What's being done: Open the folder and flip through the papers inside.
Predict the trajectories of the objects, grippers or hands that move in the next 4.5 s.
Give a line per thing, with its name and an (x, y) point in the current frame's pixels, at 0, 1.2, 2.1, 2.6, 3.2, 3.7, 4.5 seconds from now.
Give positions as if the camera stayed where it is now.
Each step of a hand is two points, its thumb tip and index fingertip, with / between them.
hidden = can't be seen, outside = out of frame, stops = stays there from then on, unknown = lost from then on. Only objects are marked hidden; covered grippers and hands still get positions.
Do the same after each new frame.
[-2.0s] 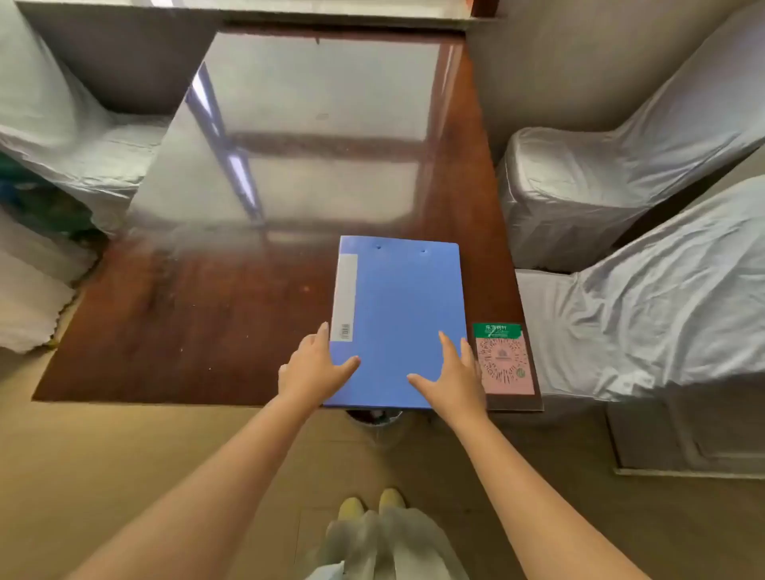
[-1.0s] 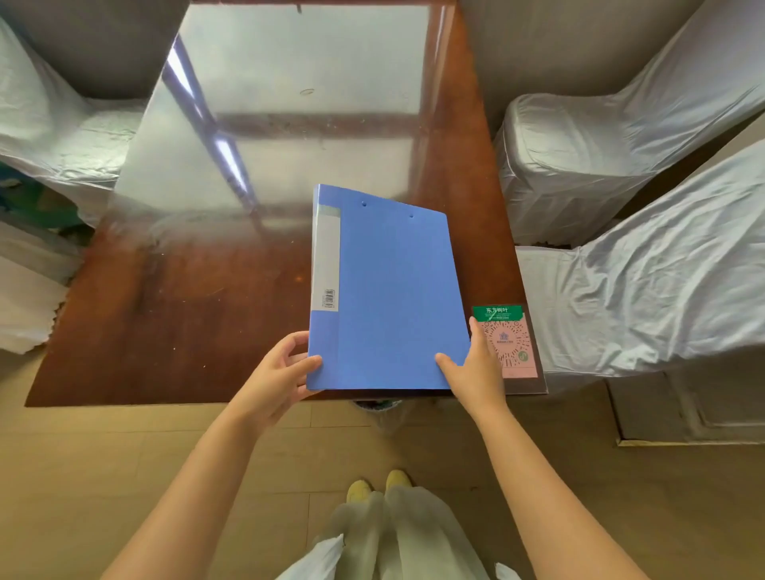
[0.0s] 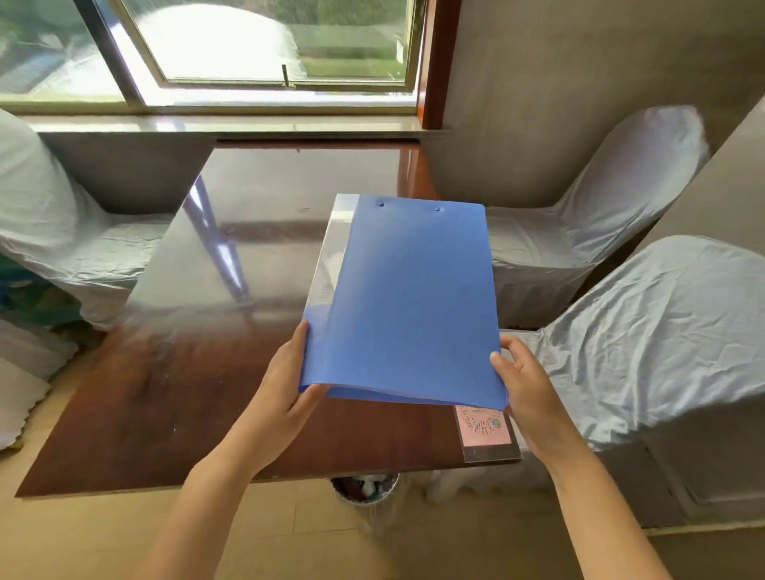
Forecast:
blue folder: (404, 299) (299, 254) (279, 278) (297, 283) (295, 282) (264, 276) (274, 269)
orange-banded menu sheet: hidden (430, 262) (413, 269) (432, 268) (239, 273) (198, 269) (213, 264)
orange-banded menu sheet: hidden hidden hidden hidden (434, 278) (397, 267) (398, 264)
left hand: (330, 376)/(304, 320) (294, 378)/(281, 332) (280, 407)/(273, 371) (299, 413)/(288, 374) (297, 416)/(308, 389) (256, 408)/(253, 375) (264, 401)/(259, 363)
right hand: (486, 351)/(474, 337) (505, 361)/(521, 295) (509, 328)/(504, 339) (392, 365)/(403, 419) (298, 394)/(292, 344) (487, 368)/(480, 313) (503, 312)/(498, 285)

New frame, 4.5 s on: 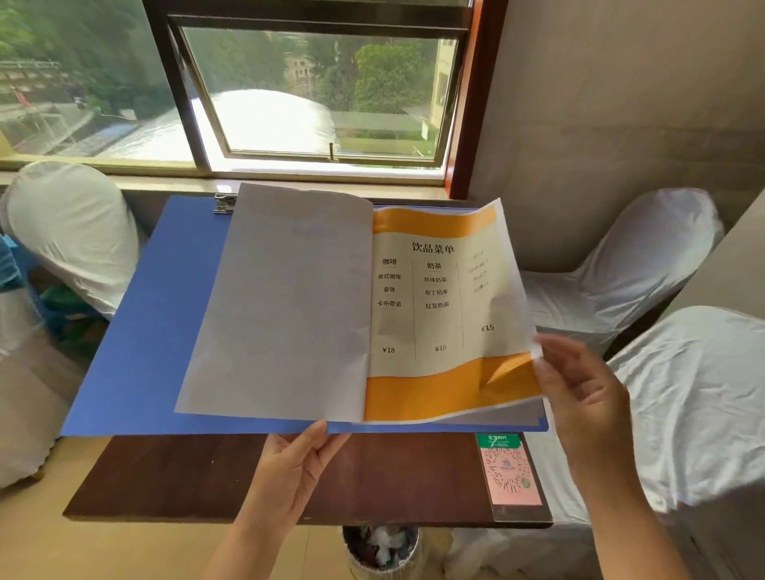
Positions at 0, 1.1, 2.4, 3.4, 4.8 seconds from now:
blue folder: (335, 311) (363, 319) (342, 320) (375, 331) (363, 344)
orange-banded menu sheet: (448, 311) (320, 308) (296, 310) hidden hidden
illustrated drink menu sheet with blank back: hidden (482, 321) (461, 311) (332, 303) (328, 324)
left hand: (320, 427)/(315, 393) (348, 436)/(344, 395) (326, 423)/(316, 385) (353, 439)/(353, 400) (318, 419)/(333, 381)
right hand: (538, 355)/(533, 332) (404, 378)/(404, 327) (557, 351)/(563, 325) (319, 413)/(313, 363) (537, 391)/(538, 351)

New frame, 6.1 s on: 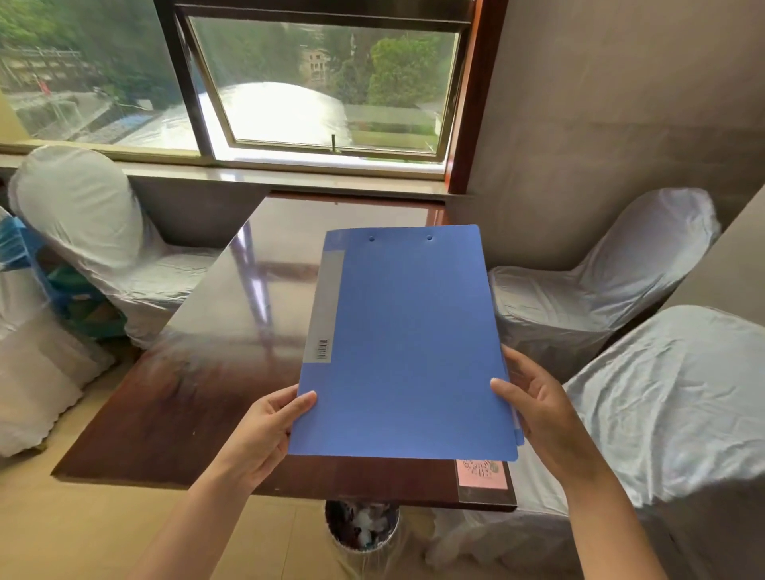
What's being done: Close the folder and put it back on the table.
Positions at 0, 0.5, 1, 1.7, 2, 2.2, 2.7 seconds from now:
blue folder: (404, 341) (387, 383) (380, 409) (380, 405) (383, 408) stops
left hand: (316, 393)/(331, 384) (311, 415)/(322, 412) (318, 443)/(328, 436) (333, 517)/(343, 462) (329, 514)/(342, 469) (330, 512)/(344, 473) (332, 508)/(345, 473)
right hand: (488, 377)/(484, 342) (451, 411)/(451, 397) (434, 435)/(438, 425) (413, 495)/(409, 451) (423, 506)/(416, 463) (433, 513)/(427, 474) (433, 514)/(428, 476)

